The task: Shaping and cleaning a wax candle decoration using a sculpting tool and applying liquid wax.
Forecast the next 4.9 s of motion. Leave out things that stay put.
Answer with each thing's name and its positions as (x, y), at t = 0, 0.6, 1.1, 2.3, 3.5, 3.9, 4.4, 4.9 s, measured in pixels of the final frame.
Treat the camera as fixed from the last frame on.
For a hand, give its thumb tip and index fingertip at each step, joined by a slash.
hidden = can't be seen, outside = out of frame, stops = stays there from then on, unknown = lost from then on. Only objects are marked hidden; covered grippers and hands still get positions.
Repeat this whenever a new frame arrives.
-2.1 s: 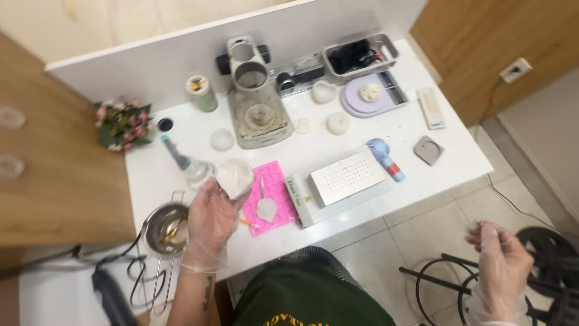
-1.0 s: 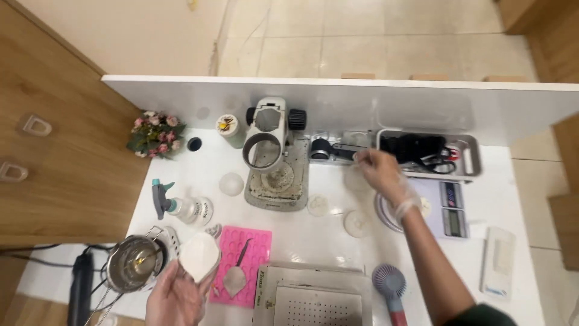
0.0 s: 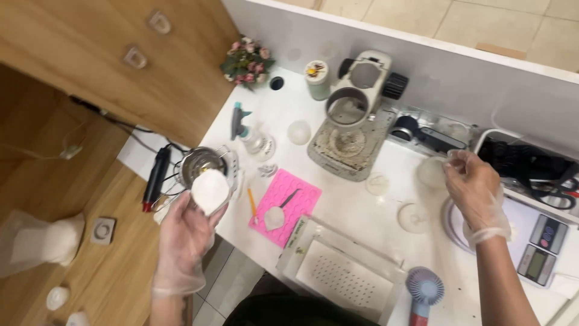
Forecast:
white wax piece in a silicone mold: (210, 191) (21, 288) outside outside (141, 255) (159, 252) (188, 247) (220, 242)
left hand: (185, 193)/(202, 179) outside/(3, 291) outside outside (112, 254)/(136, 244) unknown
right hand: (443, 167)/(451, 156) (260, 182)/(268, 173) (112, 241)/(126, 226) (58, 213)/(70, 217) (373, 294)/(396, 284) (403, 270)/(403, 268) (417, 294)/(412, 293) (428, 291)/(432, 299)

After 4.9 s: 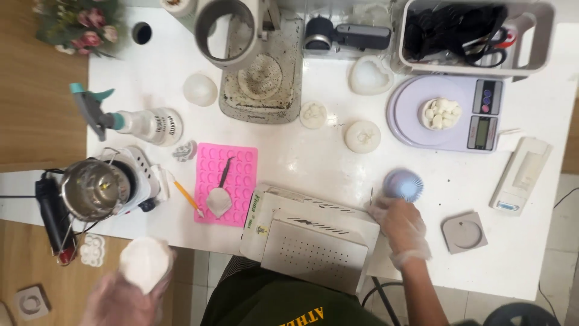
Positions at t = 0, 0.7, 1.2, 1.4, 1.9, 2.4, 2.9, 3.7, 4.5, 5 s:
white wax piece in a silicone mold: (146, 264) (156, 254) (135, 253) (126, 252) (134, 248) (146, 263) (139, 248) (69, 271) outside outside
left hand: (103, 283)/(114, 283) (106, 259)/(162, 225) (83, 260)/(138, 229) (74, 261)/(125, 227) (82, 251)/(135, 222) (90, 268)/(151, 233) (96, 235)/(131, 224) (7, 243)/(6, 223) outside outside
right hand: (369, 210)/(375, 214) (369, 209)/(373, 208) (377, 206)/(377, 205) (373, 190)/(379, 190) (267, 289)/(298, 240) (282, 310)/(295, 256) (259, 287)/(273, 232) outside outside outside

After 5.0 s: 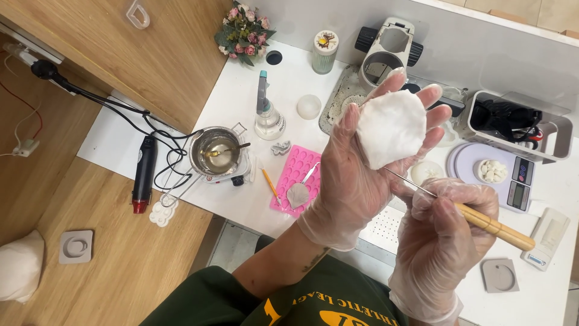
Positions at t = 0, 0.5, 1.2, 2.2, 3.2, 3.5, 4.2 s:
white wax piece in a silicone mold: (392, 129) (390, 126) (386, 127) (297, 173) (274, 213) (316, 179) (347, 162)
wooden-handled needle tool: (465, 211) (461, 206) (456, 199) (403, 192) (400, 194) (400, 194) hidden
black handheld blower fan: (438, 101) (438, 101) (438, 101) (438, 101) (464, 85) (539, 99) (550, 224)
left hand: (347, 100)/(398, 88) (348, 102)/(393, 87) (346, 103)/(389, 91) (275, 157)/(301, 143) (252, 205)/(268, 184) (290, 166)/(316, 151) (325, 140)/(356, 132)
right hand: (444, 196)/(448, 208) (440, 192)/(447, 204) (443, 187)/(445, 192) (389, 197)/(393, 196) (442, 106)/(445, 95) (465, 121)/(470, 120) (435, 183)/(468, 167)

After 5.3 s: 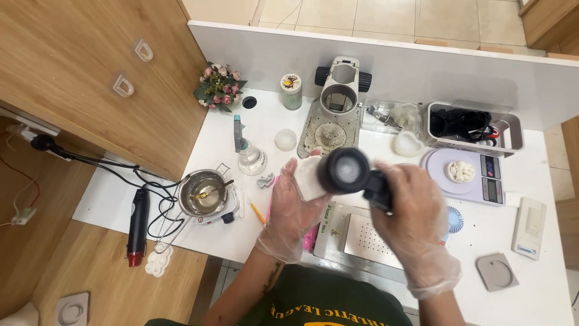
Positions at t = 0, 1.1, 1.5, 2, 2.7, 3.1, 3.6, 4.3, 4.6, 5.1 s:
white wax piece in a silicone mold: (309, 178) (322, 184) (317, 184) (316, 189) (320, 190) (319, 192) (317, 191) (321, 194) (293, 172) (302, 177)
black handheld blower fan: (360, 178) (431, 183) (442, 185) (446, 199) (488, 218) (483, 219) (466, 232) (357, 214) (338, 218) (333, 187)
left hand: (294, 161)/(319, 152) (302, 158)/(326, 148) (300, 159)/(325, 151) (300, 163)/(326, 155) (303, 165)/(325, 157) (301, 169)/(326, 162) (297, 169)/(327, 159) (299, 166)/(320, 155) (275, 155)/(302, 144) (285, 160)/(312, 151)
right hand: (374, 190)/(381, 160) (371, 184)/(373, 149) (371, 188)/(373, 154) (365, 193)/(370, 161) (369, 191)/(378, 158) (371, 192)/(379, 159) (365, 194)/(375, 161) (360, 189)/(362, 157) (369, 189)/(377, 158) (372, 189)/(377, 156)

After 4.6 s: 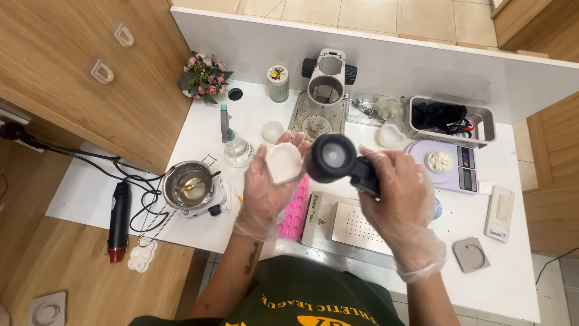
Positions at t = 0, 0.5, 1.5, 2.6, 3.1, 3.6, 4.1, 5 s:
white wax piece in a silicone mold: (283, 163) (292, 168) (314, 190) (295, 182) (289, 156) (322, 184) (329, 191) (310, 189)
black handheld blower fan: (346, 166) (346, 163) (347, 159) (326, 172) (348, 168) (356, 155) (355, 155) (348, 163)
left hand: (265, 145)/(292, 134) (275, 151)/(301, 142) (298, 165)/(326, 163) (286, 155)/(306, 151) (279, 139)/(297, 133) (298, 155)/(330, 156) (303, 159)/(339, 155) (285, 159)/(323, 158)
right hand: (358, 179)/(366, 147) (361, 178)/(365, 145) (358, 180)/(363, 142) (345, 188)/(344, 150) (357, 183)/(365, 149) (364, 172)/(374, 136) (368, 176)/(372, 136) (363, 183)/(367, 145)

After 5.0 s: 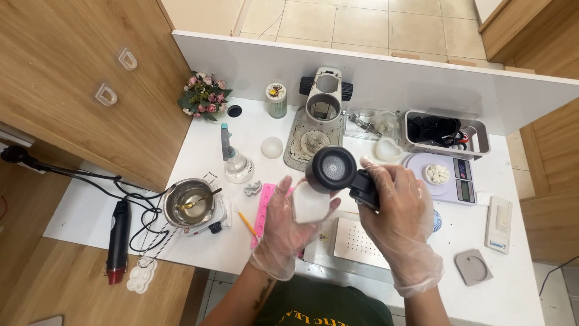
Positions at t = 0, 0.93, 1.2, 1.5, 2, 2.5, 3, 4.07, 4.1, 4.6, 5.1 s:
white wax piece in a silicone mold: (310, 203) (229, 262) (214, 270) (206, 275) (215, 265) (208, 264) (204, 271) (183, 272) (182, 274) (198, 263) (201, 262)
black handheld blower fan: (346, 177) (246, 266) (232, 279) (232, 281) (237, 273) (226, 272) (212, 277) (211, 280) (206, 282) (209, 273) (203, 269)
left hand: (285, 174)/(321, 173) (212, 228)/(244, 224) (199, 237)/(231, 232) (189, 244)/(219, 231) (201, 230)/(233, 226) (196, 231)/(229, 228) (195, 235)/(218, 230) (169, 239)/(201, 233) (170, 240)/(203, 234) (183, 238)/(210, 230) (185, 238)/(212, 232)
right hand: (362, 196)/(364, 160) (265, 288)/(257, 251) (247, 297)/(244, 265) (247, 298)/(246, 267) (251, 292)/(248, 261) (240, 295)/(235, 261) (228, 299)/(222, 264) (229, 297)/(223, 267) (227, 298)/(218, 267) (224, 294)/(213, 263) (219, 293)/(208, 260)

